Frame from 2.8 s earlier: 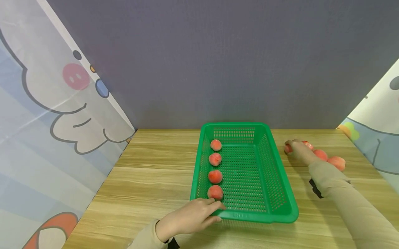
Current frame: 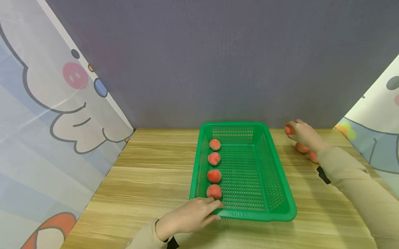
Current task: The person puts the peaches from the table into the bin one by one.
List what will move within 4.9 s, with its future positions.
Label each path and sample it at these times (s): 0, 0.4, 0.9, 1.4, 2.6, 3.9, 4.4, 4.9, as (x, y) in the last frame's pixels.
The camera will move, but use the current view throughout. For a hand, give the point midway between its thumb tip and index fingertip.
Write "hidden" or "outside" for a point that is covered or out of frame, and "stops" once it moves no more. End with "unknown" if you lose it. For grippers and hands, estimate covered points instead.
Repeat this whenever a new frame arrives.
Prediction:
pink-red peach: (289, 129) (284, 124) (273, 120) (264, 117) (238, 126) (233, 139) (234, 142) (234, 145)
right hand: (291, 130) (285, 124) (274, 120) (265, 117) (236, 128) (231, 141) (232, 144) (232, 147)

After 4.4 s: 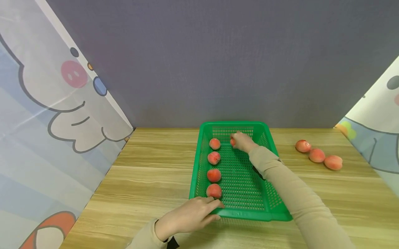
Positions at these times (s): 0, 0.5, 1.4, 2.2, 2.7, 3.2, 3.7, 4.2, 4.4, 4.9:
right hand: (232, 143) (232, 147) (232, 148) (229, 146) (229, 144) (233, 142) (237, 136) (249, 129) (254, 128) (268, 126)

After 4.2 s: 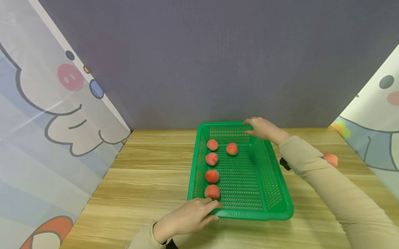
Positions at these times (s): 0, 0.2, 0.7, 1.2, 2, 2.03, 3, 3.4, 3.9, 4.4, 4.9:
right hand: (246, 130) (251, 129) (264, 127) (283, 128) (296, 134) (296, 134) (300, 141) (300, 142) (300, 144) (299, 145) (297, 143)

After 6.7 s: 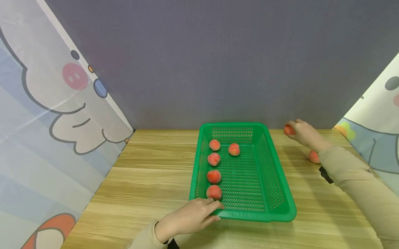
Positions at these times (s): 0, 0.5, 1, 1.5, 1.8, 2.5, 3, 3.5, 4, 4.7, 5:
pink-red peach: (289, 130) (284, 127) (278, 124) (268, 122) (259, 121) (241, 128) (234, 137) (232, 147) (231, 152) (231, 158) (232, 159)
right hand: (291, 130) (287, 127) (280, 125) (269, 123) (259, 122) (240, 129) (233, 139) (229, 149) (228, 155) (229, 160) (229, 161)

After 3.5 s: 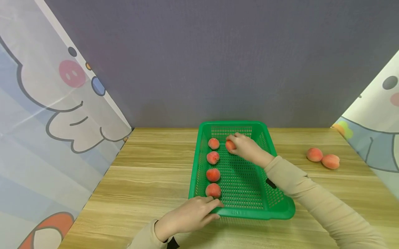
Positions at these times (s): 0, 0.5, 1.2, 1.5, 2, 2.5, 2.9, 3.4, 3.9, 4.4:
pink-red peach: (231, 145) (230, 151) (231, 157) stops
right hand: (229, 147) (228, 153) (228, 159) (229, 160) (230, 162) (230, 162) (228, 162) (227, 160) (226, 153) (228, 143)

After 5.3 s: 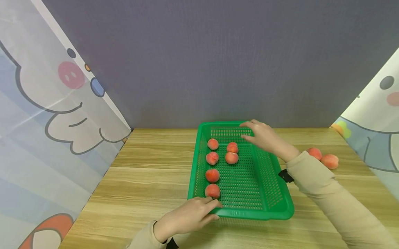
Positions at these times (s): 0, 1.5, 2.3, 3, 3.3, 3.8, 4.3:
right hand: (242, 132) (285, 132) (303, 139) (309, 145) (310, 147) (310, 151) (312, 154)

